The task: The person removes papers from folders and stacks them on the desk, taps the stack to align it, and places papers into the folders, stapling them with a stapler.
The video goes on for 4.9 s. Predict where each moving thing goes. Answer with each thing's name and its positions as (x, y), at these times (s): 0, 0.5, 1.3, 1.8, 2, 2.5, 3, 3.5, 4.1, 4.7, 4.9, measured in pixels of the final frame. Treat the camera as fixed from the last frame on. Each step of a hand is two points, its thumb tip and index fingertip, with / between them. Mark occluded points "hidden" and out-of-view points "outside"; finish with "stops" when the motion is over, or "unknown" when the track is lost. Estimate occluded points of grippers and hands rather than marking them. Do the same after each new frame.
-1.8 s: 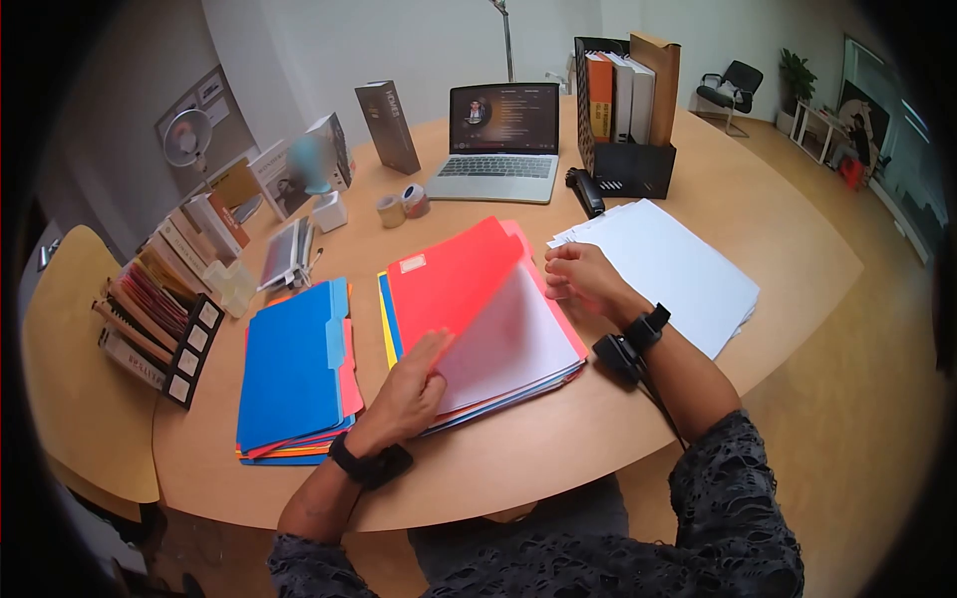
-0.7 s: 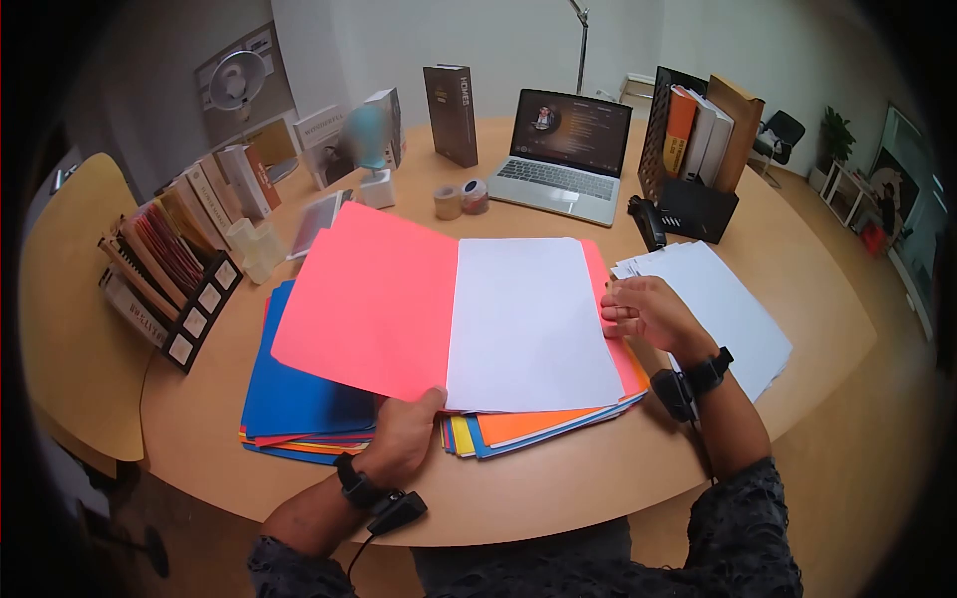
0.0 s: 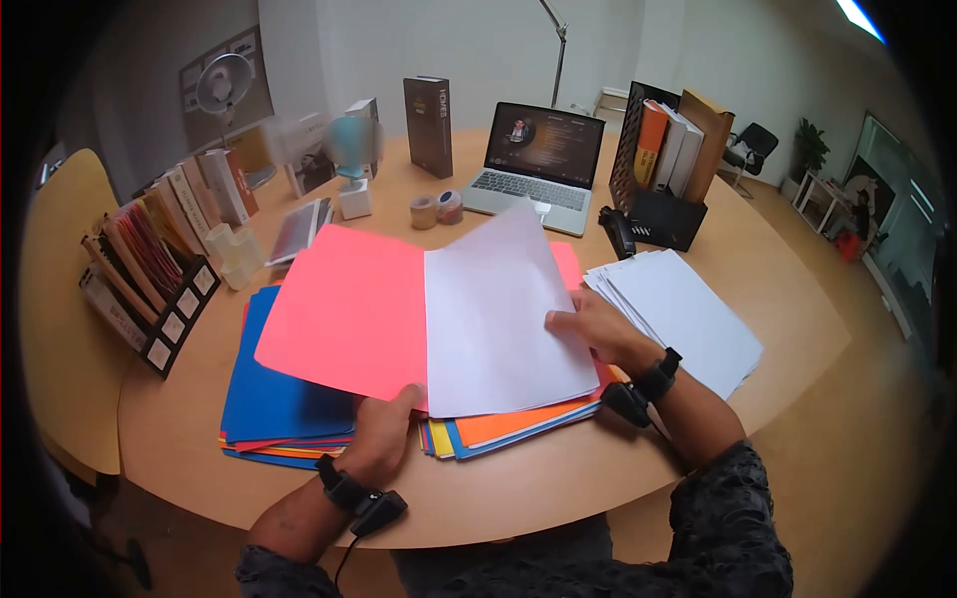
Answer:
red folder: (411, 321) (440, 327) (511, 333) (464, 329) (341, 301) (305, 365) (251, 332) stops
orange folder: (508, 426) (508, 426) (508, 426) (508, 426) (508, 426) (508, 426) (508, 426) (522, 341) (395, 330) (429, 348) (431, 351)
white paper sheets: (501, 321) (685, 250) (697, 322) stops
left hand: (418, 385)/(421, 382) (410, 377)/(418, 374) (440, 395)/(425, 337) (379, 346)/(371, 309) (253, 353)/(248, 311) (252, 401)/(235, 371) (380, 426)/(372, 393) (468, 411)/(447, 370) (278, 280)/(336, 271) (297, 320)/(329, 311) (298, 325)/(329, 307)
right hand: (546, 317)/(542, 316) (738, 244)/(733, 246) (663, 250)/(654, 250) (596, 290)/(588, 309) (596, 293)/(587, 309) (592, 297)/(585, 311) (607, 284)/(597, 296) (606, 279)/(595, 288) (434, 327)/(400, 312) (590, 276)/(580, 280) (591, 281)/(582, 283)

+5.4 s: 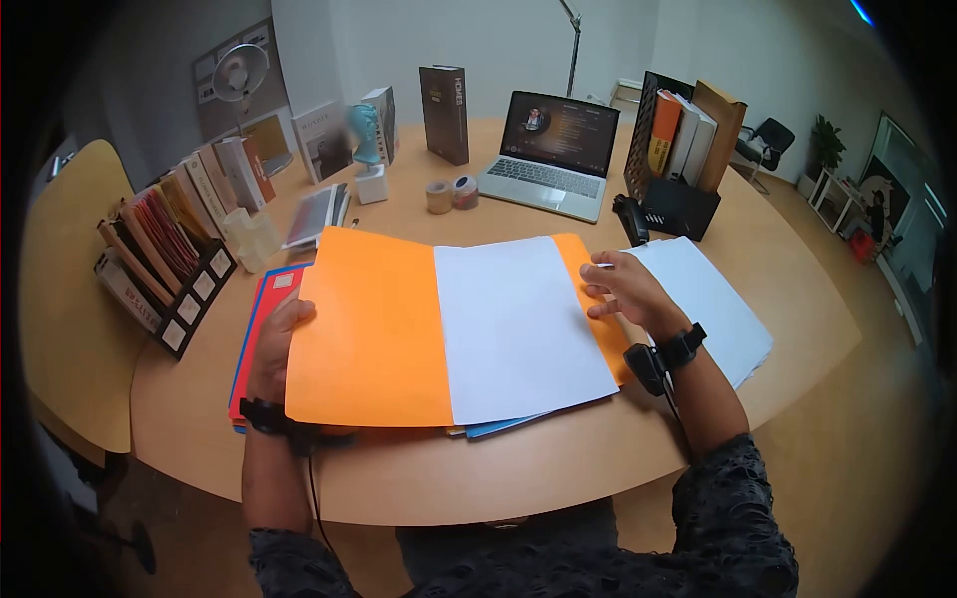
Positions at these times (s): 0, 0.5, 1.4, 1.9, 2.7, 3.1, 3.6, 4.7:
orange folder: (426, 332) (383, 334) (372, 332) (386, 335) (457, 336) (459, 334) (520, 322) (320, 334)
white paper sheets: (523, 329) (476, 332) (458, 317) (466, 312) (717, 255) (707, 307) (718, 302) (718, 302)
left hand: (313, 305)/(338, 279) (315, 308)/(337, 279) (318, 309)/(337, 289) (322, 310)/(342, 284) (297, 303)/(318, 277) (293, 234)/(329, 247) (442, 328)/(410, 306) (251, 319)/(255, 315)
right hand: (582, 267)/(588, 270) (548, 289)/(550, 291) (436, 429)/(435, 355) (450, 382)/(457, 373) (773, 316)/(752, 292) (743, 374)/(728, 353) (675, 335)/(663, 303) (585, 302)/(575, 307)

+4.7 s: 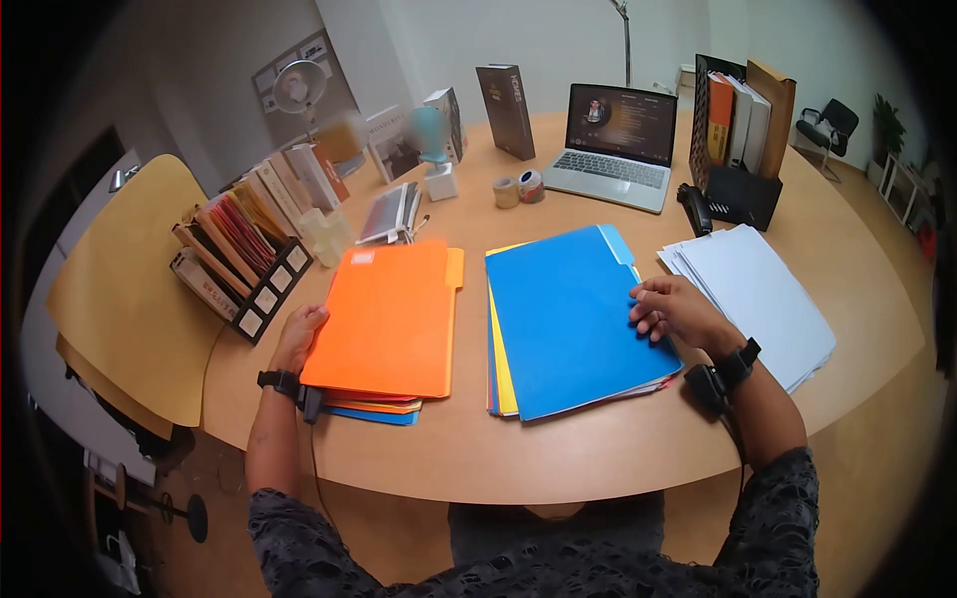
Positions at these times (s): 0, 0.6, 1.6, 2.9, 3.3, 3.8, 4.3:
blue folder: (576, 318) (576, 318) (546, 311) (493, 319) (494, 330) (494, 330) (489, 338)
white paper sheets: hidden hidden (575, 380) (588, 321) (652, 275) (770, 281) (751, 298)
left hand: (324, 307)/(329, 305) (283, 322)/(283, 314) (456, 265)/(483, 278) (347, 291)/(372, 265) (340, 289)/(365, 280) (335, 271)/(359, 265) (407, 212)/(459, 221)
right hand: (640, 293)/(632, 298) (663, 276)/(655, 278) (598, 232)/(571, 242) (632, 313)/(654, 287) (695, 265)/(694, 263) (811, 259)/(813, 269) (794, 288)/(798, 286)

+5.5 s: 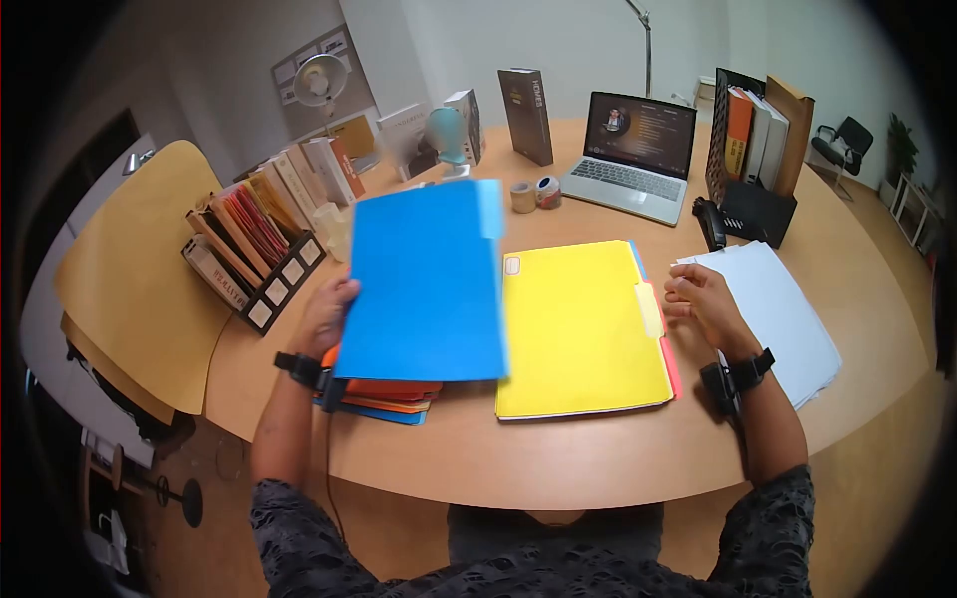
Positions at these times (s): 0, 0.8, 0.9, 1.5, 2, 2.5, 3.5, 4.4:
blue folder: (426, 284) (426, 326) stops
yellow folder: (580, 329) (580, 329) (580, 329) (586, 319) (553, 298) (463, 318) (483, 319) (500, 323)
white paper sheets: hidden hidden hidden hidden (606, 352) (606, 352) (579, 329) (765, 316)
left hand: (362, 281)/(373, 273) (329, 300)/(323, 284) (409, 325)/(403, 293) (590, 416)/(563, 336) (521, 274)/(538, 282) (401, 233)/(426, 240) (397, 248)/(410, 255) (362, 247)/(387, 250)
right hand: (675, 279)/(670, 275) (672, 287)/(667, 282) (671, 287)/(665, 284) (666, 293)/(657, 291) (614, 227)/(592, 216) (513, 321)/(488, 301) (628, 309)/(636, 297) (810, 297)/(810, 295)

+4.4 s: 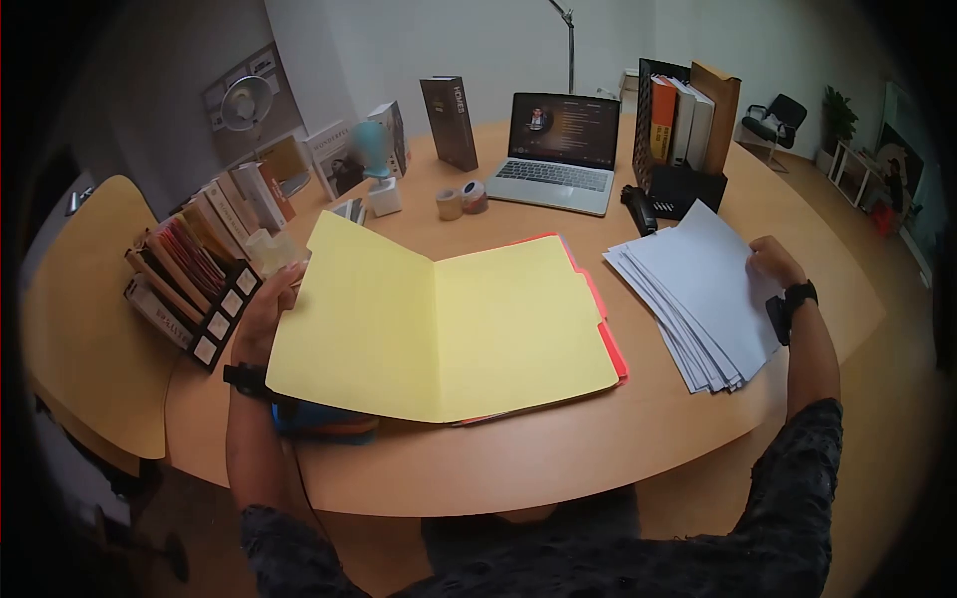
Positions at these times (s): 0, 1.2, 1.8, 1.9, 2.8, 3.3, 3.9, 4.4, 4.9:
yellow folder: (437, 332) (513, 329) (328, 335) (320, 350) stops
red folder: (612, 348) (612, 348) (612, 348) (612, 348) (612, 348) (511, 299) (421, 331) (429, 337) (419, 333)
left hand: (292, 271)/(318, 271) (454, 314)/(440, 291) (266, 322)/(277, 310) (259, 336)/(268, 330) (479, 346)/(461, 341) (430, 298)/(454, 316) (310, 268)/(332, 265) (317, 289)/(333, 285) (323, 287)/(341, 286)
right hand: (749, 267)/(749, 265) (609, 271)/(604, 264) (609, 276)/(602, 272) (606, 277)/(599, 274) (609, 269)/(600, 268) (575, 211)/(544, 223) (543, 255)/(531, 252) (585, 248)/(585, 253) (559, 268)/(566, 280)

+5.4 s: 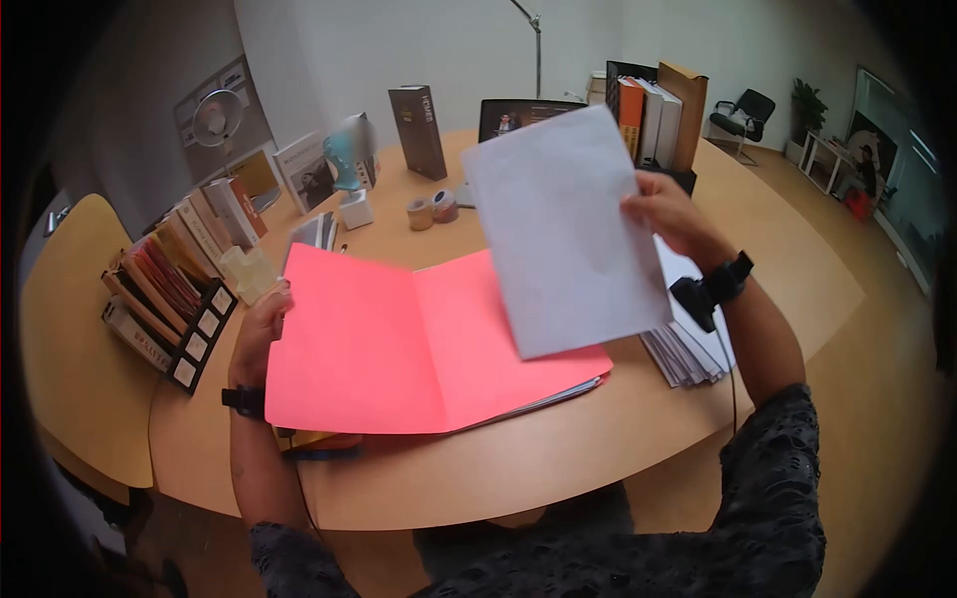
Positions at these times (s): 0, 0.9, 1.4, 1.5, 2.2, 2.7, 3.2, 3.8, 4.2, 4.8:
red folder: (426, 344) (511, 314) (517, 329) (518, 322) (335, 335) (331, 422) stops
blue folder: (441, 379) (441, 379) (441, 379) (441, 379) (441, 379) (441, 379) (522, 331) (394, 325) (413, 338) (413, 338)
white paper sheets: (568, 232) (712, 287) stops
white paper sheets: hidden hidden hidden hidden hidden hidden (572, 392) (506, 308) (514, 335) (507, 335)
left hand: (287, 295)/(299, 293) (459, 328)/(454, 298) (435, 308)/(432, 298) (426, 298)/(425, 290) (267, 330)/(278, 325) (314, 330)/(310, 317) (434, 347)/(431, 343) (281, 252)/(321, 249) (281, 315)/(303, 284) (285, 323)/(308, 302)
right hand: (621, 204)/(608, 194) (712, 234)/(713, 230) (566, 273)/(570, 280) (567, 276)/(568, 279) (574, 261)/(571, 259) (573, 259)/(568, 260) (574, 252)/(564, 256) (412, 368)/(377, 358) (561, 255)/(552, 256) (564, 261)/(565, 267)

